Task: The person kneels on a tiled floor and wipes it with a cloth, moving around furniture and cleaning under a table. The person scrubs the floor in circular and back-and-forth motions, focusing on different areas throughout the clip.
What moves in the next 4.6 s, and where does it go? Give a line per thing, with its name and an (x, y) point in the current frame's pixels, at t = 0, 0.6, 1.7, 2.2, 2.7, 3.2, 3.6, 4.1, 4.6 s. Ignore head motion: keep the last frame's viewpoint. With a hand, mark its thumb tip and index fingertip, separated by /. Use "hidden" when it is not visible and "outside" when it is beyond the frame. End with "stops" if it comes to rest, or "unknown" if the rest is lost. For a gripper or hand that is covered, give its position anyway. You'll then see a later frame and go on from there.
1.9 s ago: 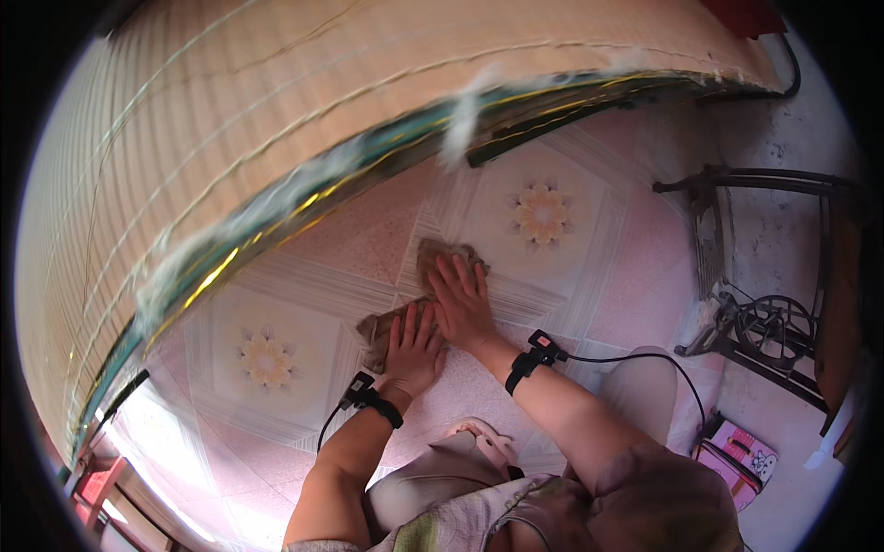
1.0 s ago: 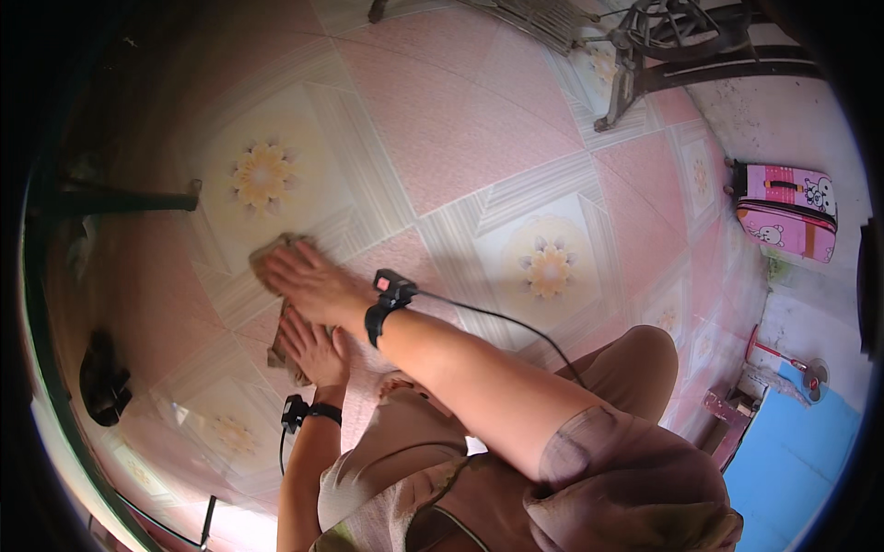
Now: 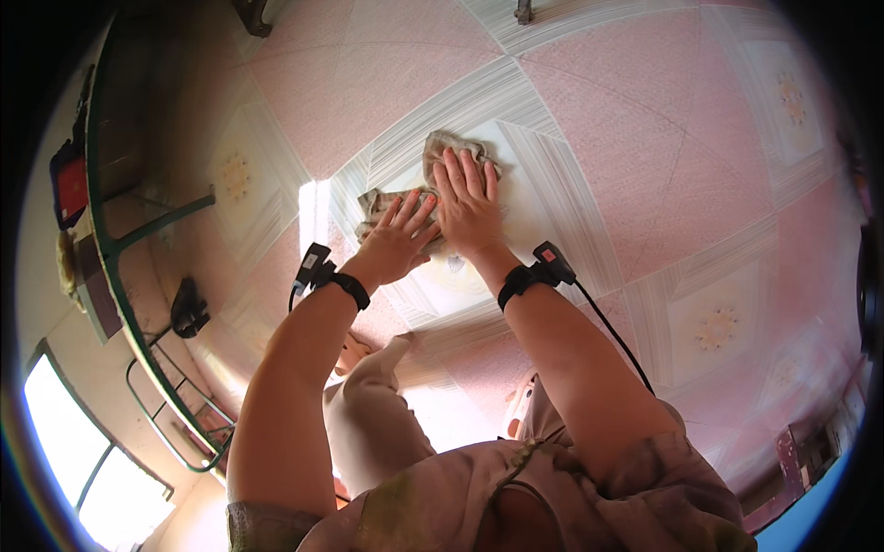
gray-brown cleaning cloth: (428, 197) (433, 194) (417, 231) (323, 273) (280, 328) (261, 337) (266, 358) (286, 385) (287, 340)
left hand: (430, 258)/(438, 219) (428, 262)/(441, 224) (424, 275)/(414, 247) (336, 306)/(324, 286) (293, 349)/(283, 337) (270, 352)/(264, 345) (272, 358)/(264, 355) (296, 380)/(287, 378) (311, 348)/(298, 339)
right hand: (443, 196)/(442, 163) (443, 194)/(441, 162) (432, 197)/(429, 163) (321, 252)/(310, 227) (278, 315)/(264, 302) (255, 321)/(245, 312) (258, 353)/(249, 349) (283, 385)/(275, 381) (280, 336)/(266, 330)

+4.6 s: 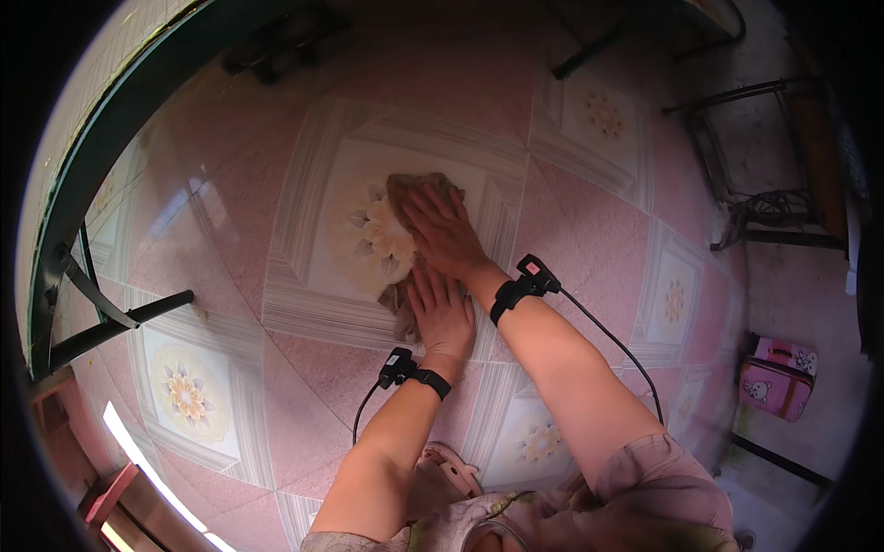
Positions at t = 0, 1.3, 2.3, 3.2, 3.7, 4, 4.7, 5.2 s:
gray-brown cleaning cloth: (421, 255) (579, 331) (619, 366) (376, 387) (389, 446) (530, 414) (522, 415) (416, 464)
left hand: (468, 299)/(446, 269) (564, 374)/(569, 346) (617, 403)/(623, 379) (413, 409)/(391, 392) (447, 449)/(421, 438) (549, 441)/(544, 421) (539, 441)/(531, 422) (470, 454)/(444, 445)
right hand: (418, 237)/(407, 204) (589, 315)/(606, 291) (626, 350)/(640, 333) (358, 367)/(357, 334) (384, 451)/(364, 437) (525, 412)/(524, 392) (512, 406)/(519, 382) (410, 490)/(385, 485)

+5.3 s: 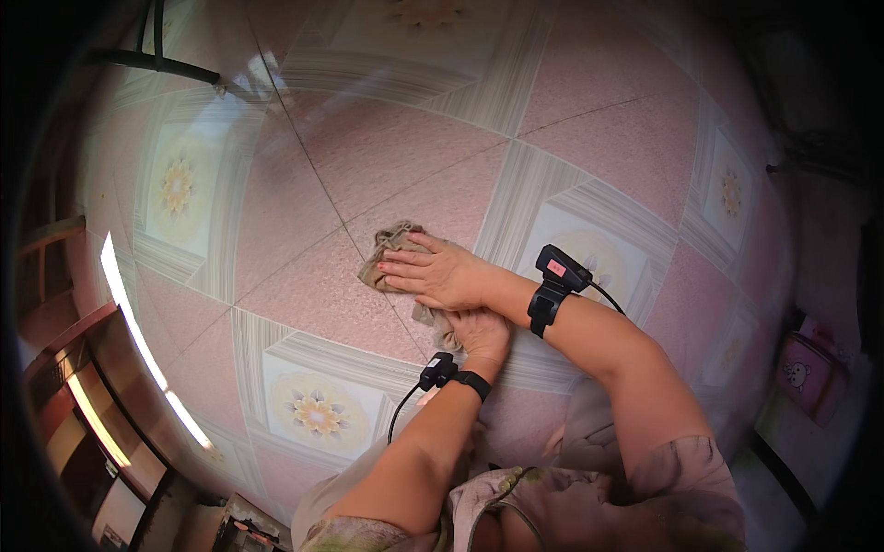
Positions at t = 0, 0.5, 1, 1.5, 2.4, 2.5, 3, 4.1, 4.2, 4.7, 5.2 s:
gray-brown cleaning cloth: (420, 287) (576, 206) (559, 192) (561, 186) (739, 214) (743, 221) (743, 262) (738, 241) (738, 261) (701, 356) (685, 326)
left hand: (498, 300)/(477, 276) (602, 253)/(597, 224) (587, 247)/(578, 216) (592, 235)/(574, 204) (735, 248)/(738, 227) (737, 255)/(740, 235) (730, 291)/(737, 271) (725, 271)/(732, 254) (725, 292)/(733, 276) (690, 377)/(701, 365) (667, 361)/(675, 343)
right hand: (417, 299)/(389, 278) (569, 195)/(570, 154) (564, 194)/(548, 156) (554, 182)/(549, 143) (744, 205)/(750, 196) (747, 214)/(753, 206) (747, 252)/(757, 247) (744, 236)/(752, 232) (743, 258)/(752, 255) (707, 351)/(716, 349) (687, 314)/(704, 301)

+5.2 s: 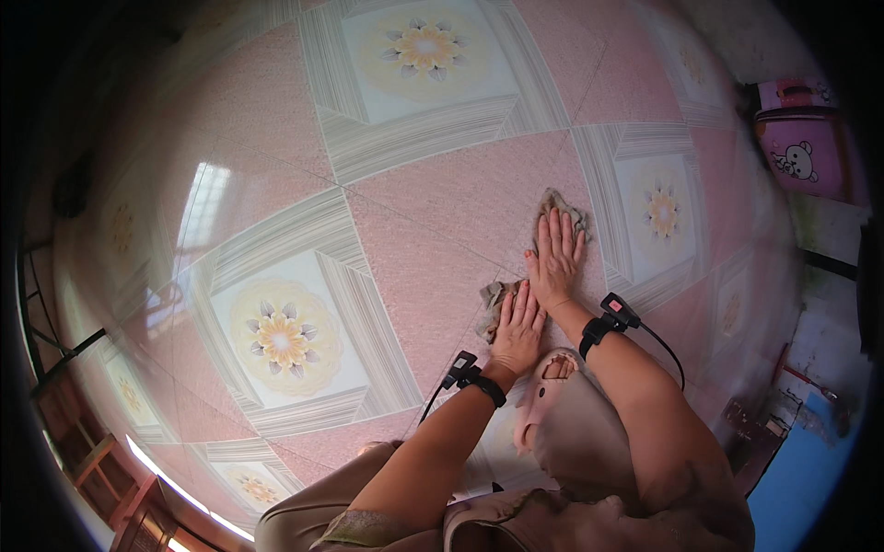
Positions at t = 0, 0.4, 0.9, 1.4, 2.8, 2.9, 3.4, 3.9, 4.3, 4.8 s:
gray-brown cleaning cloth: (535, 269) (381, 285) (523, 193) (571, 247) (685, 181) (692, 188) (693, 227) (672, 313) (675, 325) (669, 339)
left hand: (538, 327)/(541, 297) (447, 317)/(418, 296) (539, 250)/(536, 221) (556, 293)/(567, 264) (673, 209)/(680, 189) (675, 210)/(684, 193) (677, 249)/(687, 237) (652, 335)/(662, 319) (650, 349)/(668, 336) (653, 358)/(668, 347)
right hand: (526, 253)/(542, 218) (363, 285)/(340, 252) (522, 170)/(531, 139) (568, 221)/(592, 197) (693, 168)/(704, 158) (700, 177)/(711, 168) (696, 231)/(711, 221) (674, 322)/(692, 306) (677, 337)/(691, 318) (666, 361)/(674, 341)

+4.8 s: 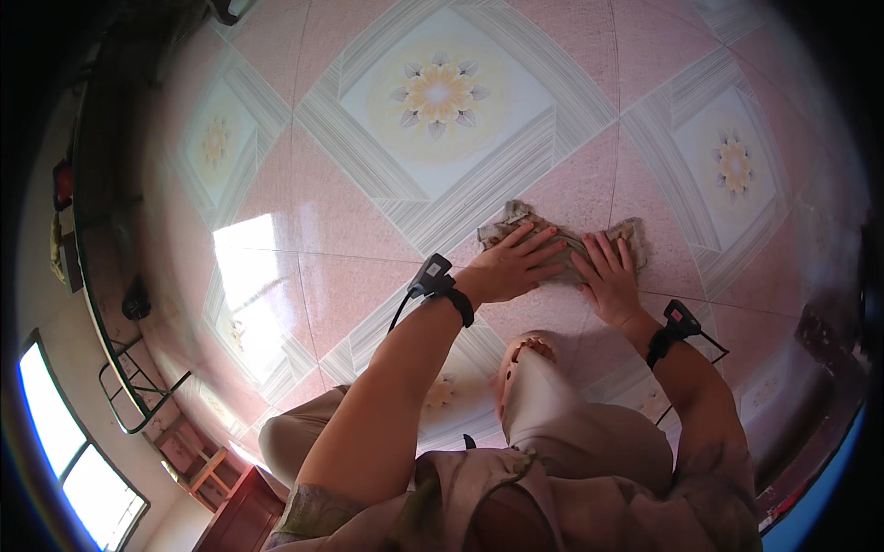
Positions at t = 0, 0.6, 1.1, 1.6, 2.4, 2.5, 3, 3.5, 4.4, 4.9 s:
gray-brown cleaning cloth: (564, 253) (537, 256) (571, 256) (502, 226) (275, 264) (265, 269) (221, 314) (259, 350) (281, 365) (306, 332)
left hand: (536, 288)/(562, 266) (520, 275)/(526, 236) (574, 269)/(584, 226) (512, 221)/(521, 187) (268, 257)/(256, 236) (257, 264)/(246, 244) (218, 313)/(206, 306) (261, 358)/(244, 355) (284, 372)/(263, 362) (304, 343)/(296, 321)
right hand: (578, 285)/(572, 253) (558, 304)/(546, 272) (556, 311)/(562, 275) (486, 275)/(493, 236) (299, 285)/(273, 264) (287, 289)/(263, 269) (235, 322)/(220, 315) unknown

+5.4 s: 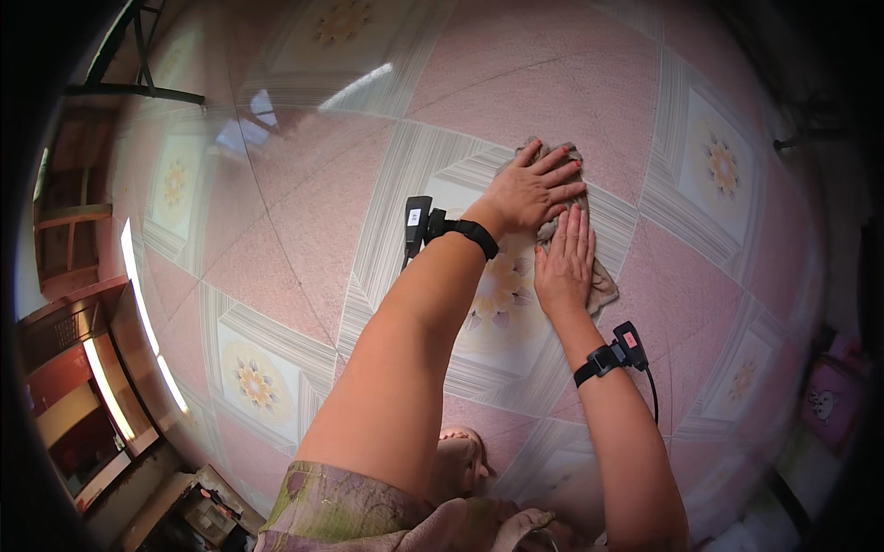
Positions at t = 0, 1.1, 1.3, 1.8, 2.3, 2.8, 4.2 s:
gray-brown cleaning cloth: (561, 224) (574, 350) (619, 393) (638, 440) (633, 442) (611, 442) (500, 431)
left hand: (562, 210)/(580, 185) (545, 366)/(529, 343) (595, 407)/(592, 385) (618, 445)/(626, 425) (618, 449)/(632, 426) (605, 444)/(626, 427) (472, 452)/(490, 432)
right hand: (537, 248)/(565, 211) (571, 370)/(557, 359) (618, 415)/(613, 403) (637, 453)/(637, 446) (631, 453)/(633, 443) (595, 450)/(617, 436) (528, 430)/(550, 457)

